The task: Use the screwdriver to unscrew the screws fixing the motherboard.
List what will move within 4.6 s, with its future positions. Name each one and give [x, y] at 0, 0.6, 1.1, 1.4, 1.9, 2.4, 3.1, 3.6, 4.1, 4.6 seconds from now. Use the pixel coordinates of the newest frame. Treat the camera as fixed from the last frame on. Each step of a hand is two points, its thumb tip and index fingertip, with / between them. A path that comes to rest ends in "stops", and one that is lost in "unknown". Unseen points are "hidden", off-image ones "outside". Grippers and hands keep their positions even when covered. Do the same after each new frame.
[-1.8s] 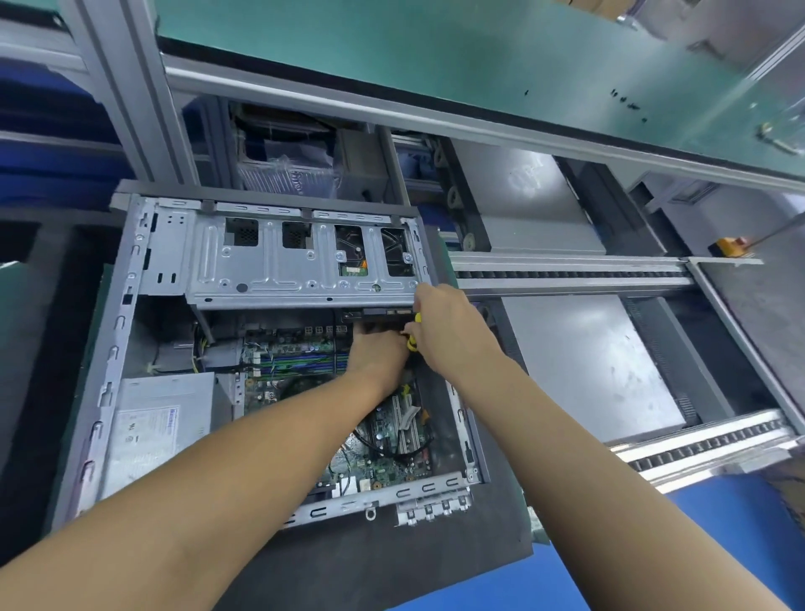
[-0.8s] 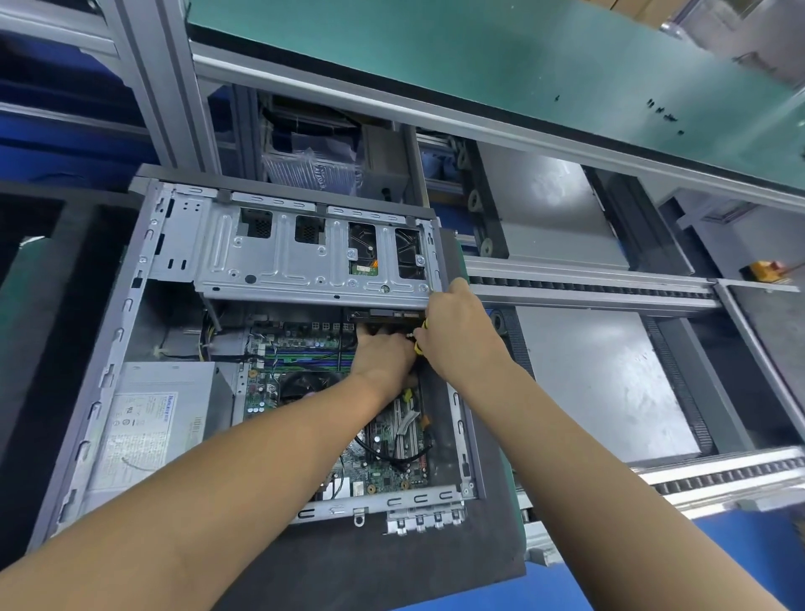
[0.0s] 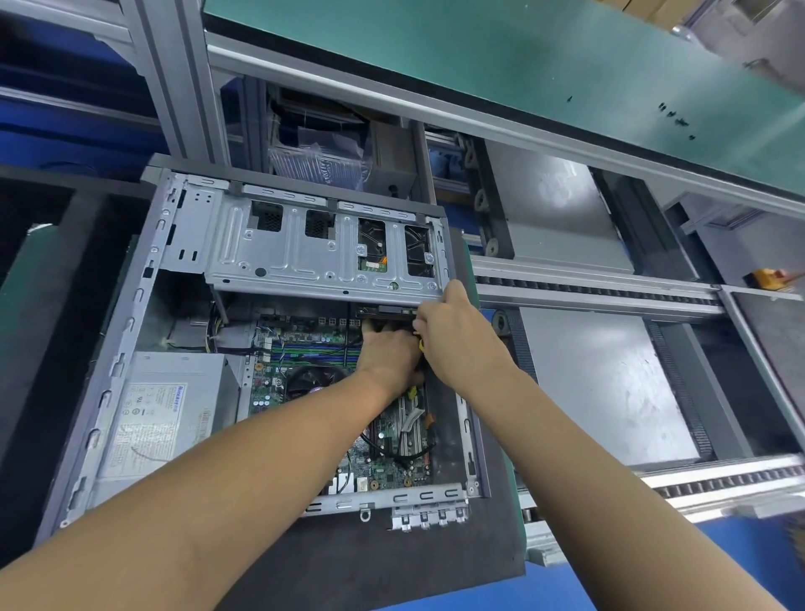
left hand: [422, 367]/[412, 349] [419, 369]/[411, 354] [414, 372]/[408, 355] [418, 371]/[410, 344] [415, 372]/[409, 355] [411, 369]/[408, 362] [404, 356]/[411, 355] [398, 361]/[417, 354] stops
right hand: [419, 317]/[427, 323] [434, 324]/[432, 316] [444, 327]/[421, 321] [413, 317]/[441, 303] [435, 328]/[433, 314] [435, 327]/[433, 313] [419, 327]/[432, 318] [446, 333]/[427, 341] [421, 315]/[463, 343] [455, 339]/[439, 322]

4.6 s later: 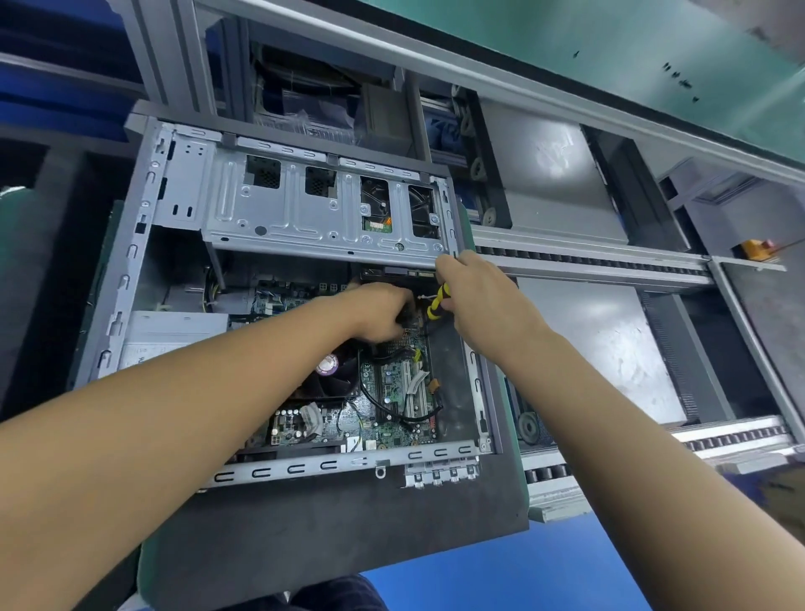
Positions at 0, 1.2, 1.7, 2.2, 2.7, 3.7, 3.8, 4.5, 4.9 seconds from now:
yellow and black screwdriver: [435, 306] [433, 307] [431, 304] [450, 282] [469, 305] [467, 291] stops
left hand: [405, 330]/[407, 309] [324, 412]/[352, 340] [323, 417]/[351, 342] [400, 345]/[382, 344] [413, 341]/[407, 327] [402, 337]/[422, 328] [402, 335]/[423, 329] [413, 346]/[426, 320] [410, 340]/[424, 322]
right hand: [464, 299]/[448, 282] [427, 296]/[441, 277] [424, 284]/[443, 282] [438, 269]/[456, 278] [451, 291]/[476, 302] [451, 282]/[470, 291] stops

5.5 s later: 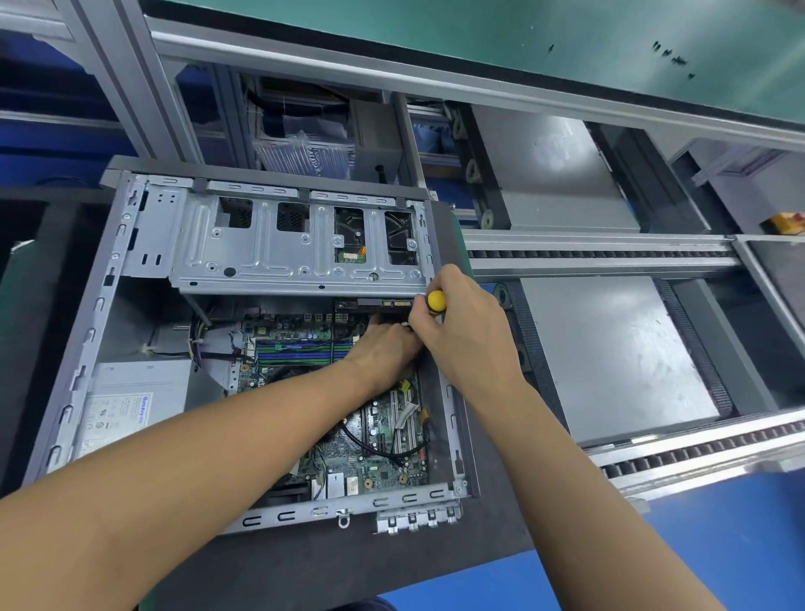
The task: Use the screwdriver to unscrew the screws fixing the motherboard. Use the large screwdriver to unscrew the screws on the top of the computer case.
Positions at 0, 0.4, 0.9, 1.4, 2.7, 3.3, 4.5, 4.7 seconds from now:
yellow and black screwdriver: [434, 304] [435, 298] [381, 302] [325, 295] [443, 383] hidden hidden hidden
left hand: [402, 360]/[414, 339] [402, 355]/[415, 335] [340, 358]/[317, 341] [287, 340]/[276, 330] [400, 310]/[409, 287] [225, 306]/[270, 333] outside outside
right hand: [419, 294]/[436, 300] [420, 289]/[437, 295] [387, 261]/[408, 280] [320, 270]/[334, 280] [437, 392]/[452, 400] [323, 296]/[326, 344] unknown

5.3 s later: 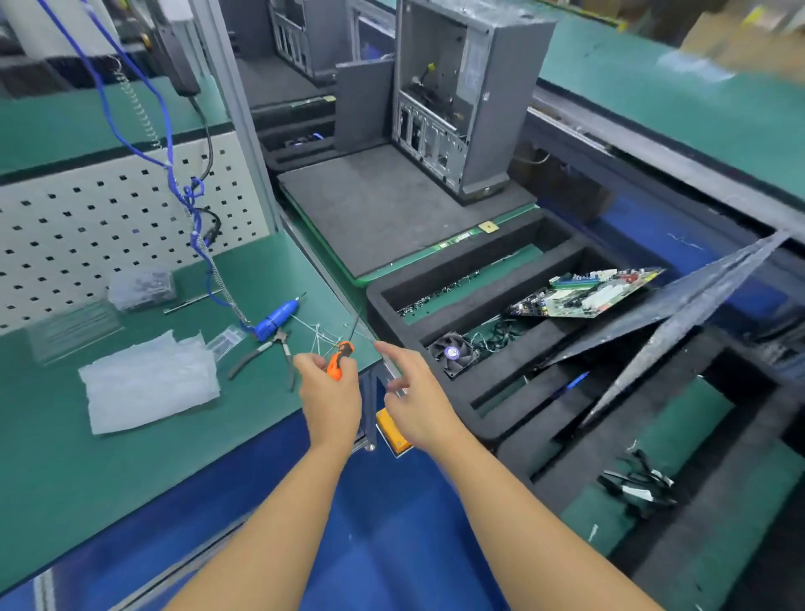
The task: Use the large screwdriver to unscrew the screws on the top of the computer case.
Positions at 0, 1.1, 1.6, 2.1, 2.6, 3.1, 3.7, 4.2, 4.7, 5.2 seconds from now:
long orange and black screwdriver: [343, 350] hidden hidden outside outside outside outside outside outside outside
left hand: [344, 359]/[332, 367] outside outside outside outside outside outside outside outside outside

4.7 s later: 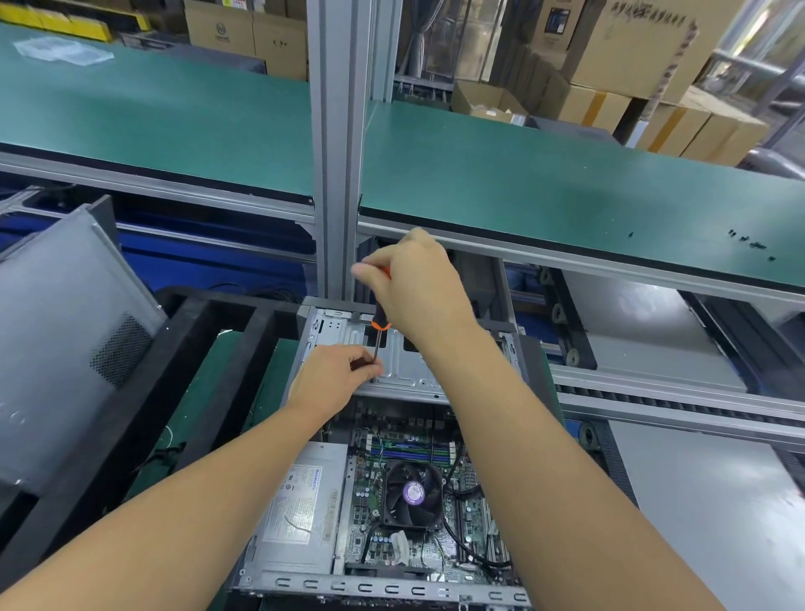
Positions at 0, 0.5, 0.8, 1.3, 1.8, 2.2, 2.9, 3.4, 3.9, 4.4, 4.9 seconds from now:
long orange and black screwdriver: [380, 321] [379, 320] [380, 322] [382, 320] [382, 320] [378, 325] [374, 324] [376, 325] [373, 329] [374, 310] [390, 305]
left hand: [382, 366]/[375, 376] [380, 368]/[380, 378] [380, 371]/[377, 374] [380, 370]/[379, 375] [375, 367]/[378, 369] [377, 371]/[375, 367] [379, 371]/[377, 368] [383, 375]/[380, 368] [381, 378]/[374, 373] [375, 377]/[364, 361] [330, 408]/[338, 414]
right hand: [356, 267]/[361, 261] [386, 279]/[355, 266] [357, 261]/[388, 259] [371, 280]/[362, 264] [392, 287]/[358, 256] [376, 276]/[356, 255] [389, 290]/[372, 279] [376, 279]/[365, 265] [358, 280]/[369, 274] [362, 283]/[375, 269] [389, 269]/[399, 252]

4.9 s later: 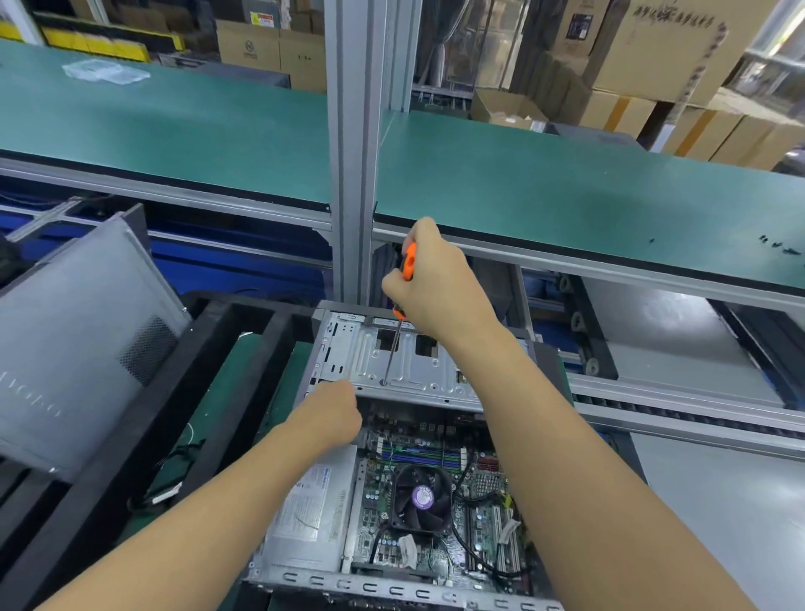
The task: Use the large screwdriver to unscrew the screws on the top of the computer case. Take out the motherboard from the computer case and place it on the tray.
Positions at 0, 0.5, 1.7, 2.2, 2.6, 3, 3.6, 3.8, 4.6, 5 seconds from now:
long orange and black screwdriver: [400, 309] [411, 293] [515, 323] [682, 530] [554, 446] [336, 443] [223, 445] [174, 446] outside outside
left hand: [342, 409]/[350, 415] [383, 420]/[363, 417] [429, 397]/[436, 397] [523, 500]/[541, 506] [517, 450]/[539, 462] [312, 407]/[325, 414] [198, 480]/[219, 471] [146, 455]/[186, 455] outside outside
right hand: [399, 273]/[409, 257] [408, 249]/[422, 236] [554, 268]/[590, 269] [705, 564]/[713, 569] [566, 479]/[542, 447] [336, 464]/[326, 442] [220, 466]/[212, 448] [166, 471]/[165, 447] outside outside

